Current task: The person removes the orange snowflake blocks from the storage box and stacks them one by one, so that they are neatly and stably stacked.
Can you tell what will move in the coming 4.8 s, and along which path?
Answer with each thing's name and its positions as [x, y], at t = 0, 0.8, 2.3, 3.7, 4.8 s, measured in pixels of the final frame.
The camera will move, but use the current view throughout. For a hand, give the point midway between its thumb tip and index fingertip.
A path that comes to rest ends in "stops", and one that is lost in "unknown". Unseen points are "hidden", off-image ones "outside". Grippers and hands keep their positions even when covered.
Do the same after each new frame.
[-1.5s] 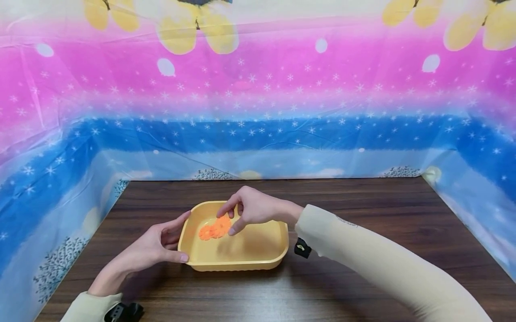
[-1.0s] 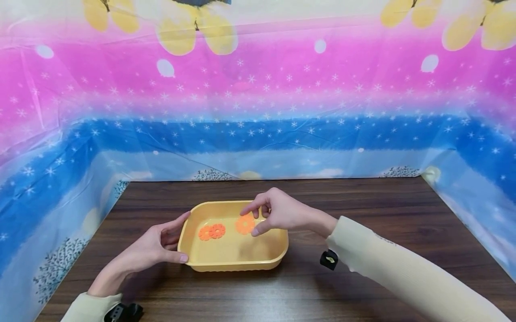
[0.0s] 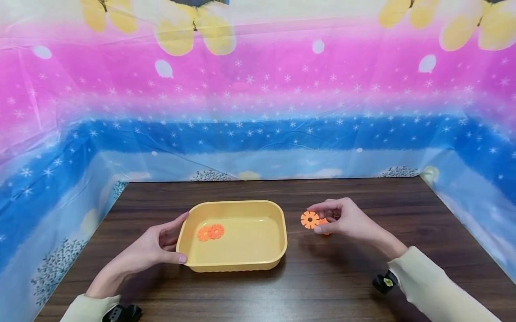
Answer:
orange snowflake block: [310, 219] [329, 220] [326, 224] stops
right hand: [303, 217] [323, 218] [320, 222] [321, 221] [295, 209]

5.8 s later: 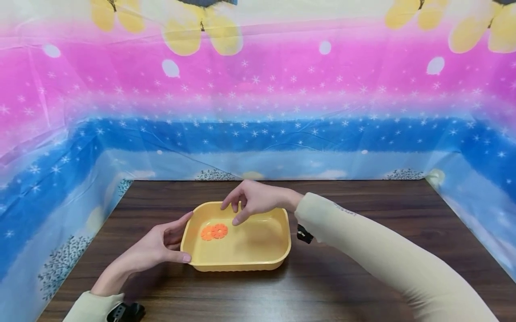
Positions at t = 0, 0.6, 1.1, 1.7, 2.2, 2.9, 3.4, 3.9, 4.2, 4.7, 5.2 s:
orange snowflake block: [219, 231] [219, 231] [219, 231] [218, 231] [215, 236] [217, 241] [217, 241] [216, 231] [221, 230] [238, 226] [259, 221]
right hand: [224, 215] [212, 225] [217, 225] [215, 227] [211, 234] [216, 238] [215, 238] [214, 229] [218, 228] [235, 223] [255, 219]

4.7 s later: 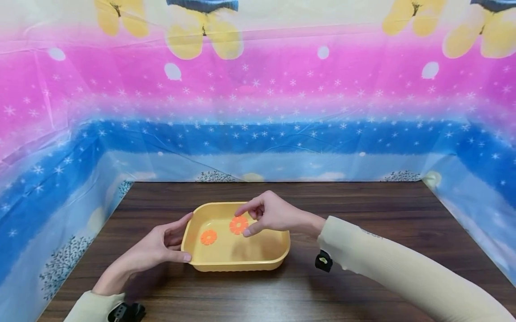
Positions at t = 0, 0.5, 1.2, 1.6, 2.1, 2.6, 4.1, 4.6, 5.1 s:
orange snowflake block: [239, 225] [259, 221] [288, 222] [304, 219] [326, 220] [330, 225] stops
right hand: [235, 223] [254, 219] [283, 220] [298, 217] [319, 217] [324, 222] [321, 223] [323, 222] [312, 214]

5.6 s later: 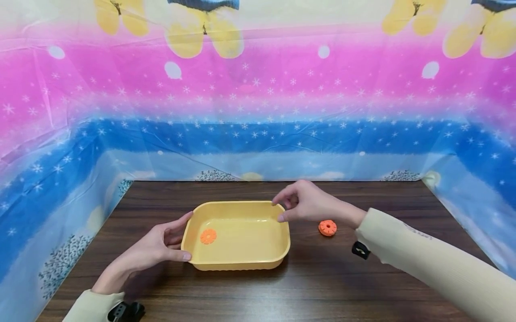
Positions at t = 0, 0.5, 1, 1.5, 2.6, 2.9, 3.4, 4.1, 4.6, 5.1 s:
right hand: [269, 211] [224, 218] [209, 226] [210, 232] [209, 237] [210, 237] [211, 236] [209, 237] [207, 232] [209, 223]

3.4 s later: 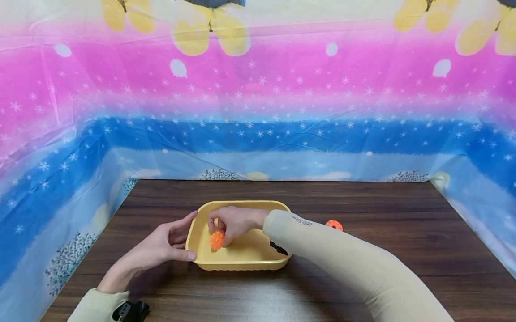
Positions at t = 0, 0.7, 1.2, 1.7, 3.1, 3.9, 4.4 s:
orange snowflake block: [217, 241] [214, 240] [212, 235] [214, 226] [283, 216] [324, 218] [336, 223]
right hand: [215, 235] [214, 237] [212, 231] [214, 223] [279, 214] [317, 217] [329, 221]

